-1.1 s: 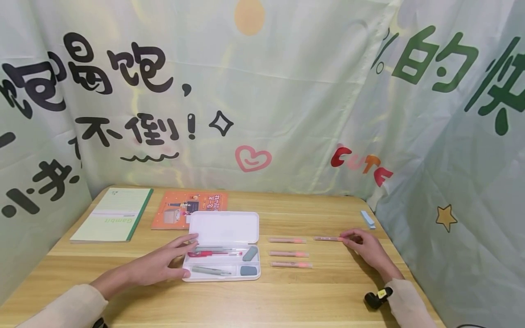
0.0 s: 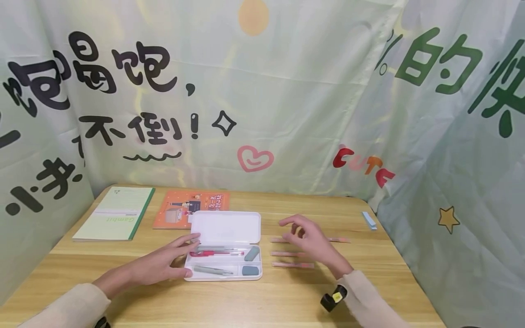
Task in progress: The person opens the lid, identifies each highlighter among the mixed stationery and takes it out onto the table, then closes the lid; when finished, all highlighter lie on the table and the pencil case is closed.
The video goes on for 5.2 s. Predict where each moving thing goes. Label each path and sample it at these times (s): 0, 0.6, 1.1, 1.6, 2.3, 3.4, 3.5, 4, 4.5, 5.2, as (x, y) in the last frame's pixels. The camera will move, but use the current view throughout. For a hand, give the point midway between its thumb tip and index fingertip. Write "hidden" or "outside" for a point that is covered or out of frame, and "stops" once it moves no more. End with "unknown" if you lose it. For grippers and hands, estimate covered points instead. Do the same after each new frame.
grey-green highlighter: (213, 271) (213, 271) (214, 275) (214, 275) (223, 270) (315, 242) (322, 243) (338, 249) stops
right hand: (284, 232) (232, 269) (232, 280) (233, 278) (238, 270) (333, 243) (340, 243) (357, 249) (354, 254) (352, 253)

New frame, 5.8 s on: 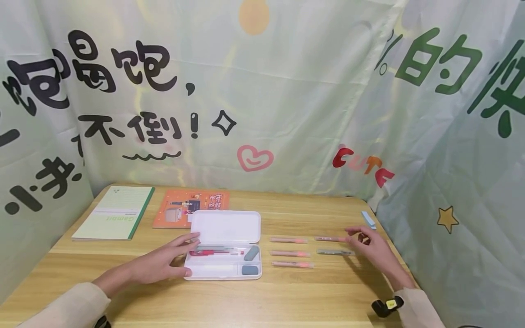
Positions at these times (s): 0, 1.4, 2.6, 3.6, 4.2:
grey-green highlighter: (218, 248) (217, 247) (224, 249) (312, 241) (337, 255)
right hand: (350, 235) (237, 254) (243, 251) (329, 244) (352, 255)

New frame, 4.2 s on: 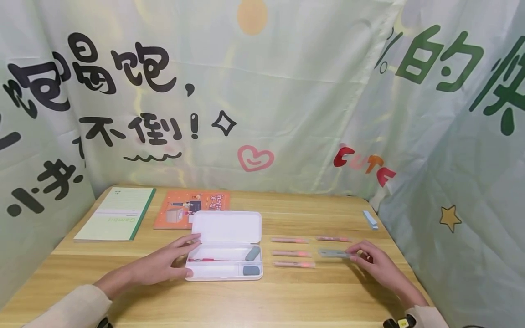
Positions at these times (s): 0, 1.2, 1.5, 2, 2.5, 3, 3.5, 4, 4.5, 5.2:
grey-green highlighter: (339, 255) (339, 265) stops
right hand: (354, 255) (355, 265) (355, 265) (354, 266) (354, 265) (346, 248) (303, 236) (270, 238) (260, 238) (263, 228)

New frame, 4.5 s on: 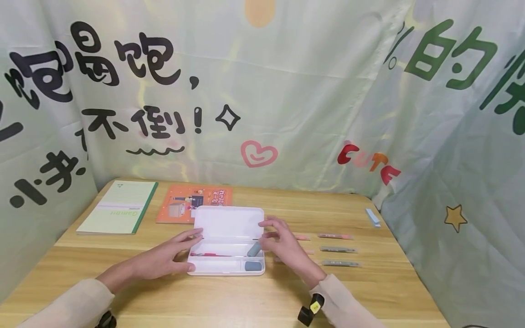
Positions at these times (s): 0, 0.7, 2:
right hand: (263, 234) (266, 224) (256, 257)

